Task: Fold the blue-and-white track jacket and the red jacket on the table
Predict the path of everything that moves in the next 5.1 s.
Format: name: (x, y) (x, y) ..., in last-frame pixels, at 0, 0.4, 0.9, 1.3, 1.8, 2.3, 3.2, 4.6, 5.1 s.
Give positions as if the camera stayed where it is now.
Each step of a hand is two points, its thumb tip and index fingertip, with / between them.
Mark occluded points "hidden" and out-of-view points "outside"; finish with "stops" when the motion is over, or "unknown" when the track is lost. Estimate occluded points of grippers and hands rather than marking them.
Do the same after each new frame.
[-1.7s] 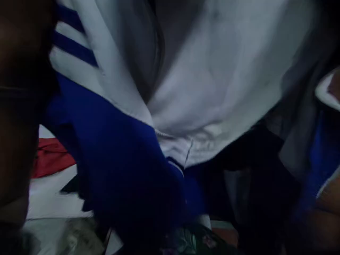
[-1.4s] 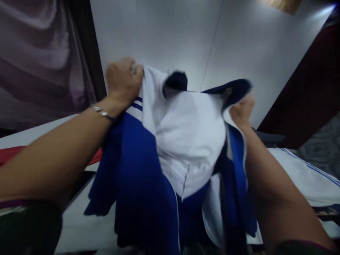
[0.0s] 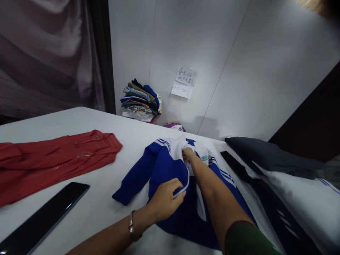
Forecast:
blue-and-white track jacket: (183, 186) (184, 187) (183, 187) (186, 186) (187, 183) (190, 186) (184, 181) stops
left hand: (183, 191)/(181, 197) (191, 221)/(188, 208) (141, 171)/(141, 166) (138, 149)/(137, 145) (216, 219)/(213, 216) (213, 208)/(209, 202) (194, 208)/(192, 212) (186, 204)/(190, 198) (186, 204)/(189, 198)
right hand: (180, 147)/(180, 149) (191, 150)/(191, 145) (178, 159)/(177, 154) (188, 157)/(186, 154) (213, 196)/(211, 188) (208, 200)/(201, 189) (197, 144)/(197, 144) (244, 210)/(246, 209) (267, 169)/(262, 170)

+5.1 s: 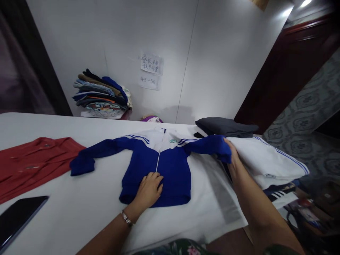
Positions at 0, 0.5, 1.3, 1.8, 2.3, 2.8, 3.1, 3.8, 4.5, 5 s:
blue-and-white track jacket: (158, 164) (159, 169) (168, 168) (163, 166) (153, 168) stops
left hand: (161, 183)/(165, 178) (175, 157)/(176, 154) (197, 114)/(195, 116) (171, 102)/(170, 102) (140, 112)/(140, 110) (152, 99)/(150, 98) (142, 103)/(141, 99) (150, 185)/(165, 183) (168, 183)/(171, 175) (168, 203)/(175, 181)
right hand: (221, 139)/(218, 141) (206, 115)/(205, 118) (194, 166)/(195, 159) (177, 175)/(178, 161) (161, 185)/(156, 177) (159, 186)/(153, 180) (161, 178)/(157, 175) (173, 143)/(172, 146) (174, 140)/(177, 139) unknown

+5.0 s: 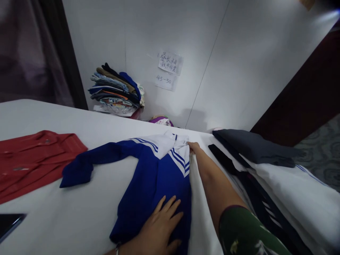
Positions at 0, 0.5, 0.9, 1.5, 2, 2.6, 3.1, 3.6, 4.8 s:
blue-and-white track jacket: (159, 184) (160, 181) (159, 182) (162, 186) (161, 192) (162, 193) (151, 206) (151, 201) (162, 202)
left hand: (175, 250)/(187, 214) (177, 229)/(187, 216) (172, 247)/(186, 216) (182, 250)/(185, 218) (140, 173)/(139, 164) (65, 155)/(76, 149) (114, 172)/(124, 154) (106, 195)/(107, 170) (133, 201)/(138, 187)

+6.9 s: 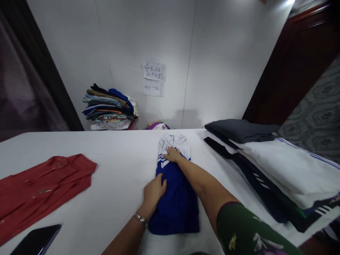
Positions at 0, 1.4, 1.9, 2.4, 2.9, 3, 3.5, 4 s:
blue-and-white track jacket: (174, 181) (185, 217) (189, 220) (181, 170) (179, 169) (178, 169) stops
left hand: (164, 180)/(161, 175) (165, 236)/(158, 219) outside/(182, 234) (168, 158)/(169, 160) (170, 160)/(166, 160) (167, 156)/(165, 156) (164, 155)/(157, 156) (173, 161)/(168, 154)
right hand: (162, 153)/(165, 149) outside/(199, 249) outside (192, 150)/(190, 149) (191, 159)/(191, 153) (191, 156)/(191, 148) (189, 155)/(191, 148) (178, 158)/(180, 150)

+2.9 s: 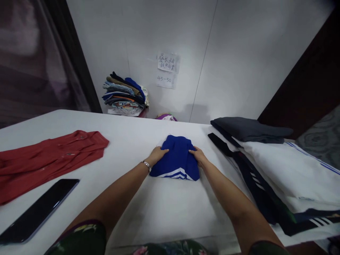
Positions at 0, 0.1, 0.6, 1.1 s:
left hand: (169, 148)/(166, 148) (167, 144)/(166, 144) (165, 143)/(159, 144) (173, 149)/(169, 143)
right hand: (189, 150)/(191, 145) (190, 148)/(191, 140) (189, 147)/(192, 141) (178, 148)/(181, 142)

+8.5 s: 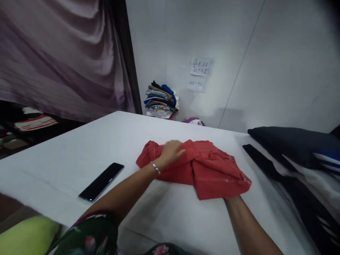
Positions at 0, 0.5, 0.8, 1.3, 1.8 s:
red jacket: (195, 167) (200, 166) (195, 160) (187, 183) (191, 182)
left hand: (184, 152)/(182, 147) (166, 148)/(164, 150) (155, 156)/(152, 162) (170, 157)/(163, 162) (187, 157)/(184, 156)

